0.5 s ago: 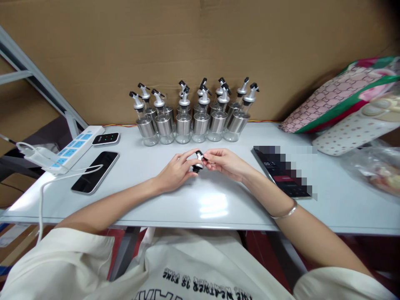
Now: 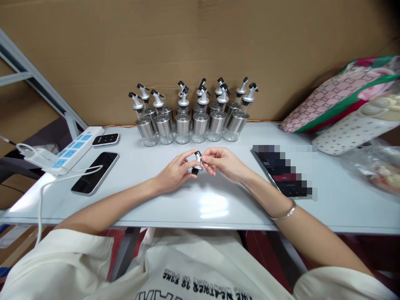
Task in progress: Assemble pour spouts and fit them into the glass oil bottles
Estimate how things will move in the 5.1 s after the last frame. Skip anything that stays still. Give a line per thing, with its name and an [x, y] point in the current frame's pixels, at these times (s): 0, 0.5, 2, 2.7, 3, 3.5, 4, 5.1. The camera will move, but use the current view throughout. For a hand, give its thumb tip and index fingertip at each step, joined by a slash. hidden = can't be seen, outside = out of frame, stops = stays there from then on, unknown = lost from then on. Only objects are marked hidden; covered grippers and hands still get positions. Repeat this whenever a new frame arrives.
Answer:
silver and black pour spout: [198, 163] [199, 172] [215, 152] [214, 155] [219, 150] [222, 151] [210, 145] [205, 155]
glass oil bottle with steel sleeve: [169, 118] [169, 118] [168, 117] [168, 116] [163, 63] [191, 178] [201, 179] [202, 182]
left hand: [195, 176]/[199, 165] [198, 185]/[199, 173] [167, 90]/[164, 85] [170, 93]/[167, 91] [158, 30]/[156, 22] [181, 156]/[184, 166] [212, 166]/[196, 160] [212, 173]/[204, 167]
right hand: [201, 158]/[203, 163] [200, 167]/[196, 172] [216, 136]/[220, 154] [211, 140]/[218, 156] [220, 129]/[222, 151] [229, 127]/[223, 135] [225, 105]/[216, 111] [199, 141]/[204, 154]

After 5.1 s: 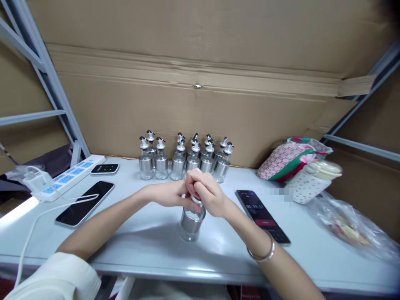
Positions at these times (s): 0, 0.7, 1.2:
silver and black pour spout: [196, 195] [163, 139] [163, 139]
glass oil bottle with steel sleeve: [192, 221] [167, 160] [167, 160]
left hand: [200, 212]/[195, 206] [162, 157]/[159, 149] [171, 165]/[159, 144]
right hand: [192, 184]/[195, 194] [201, 179]/[203, 170] [192, 181]/[190, 173]

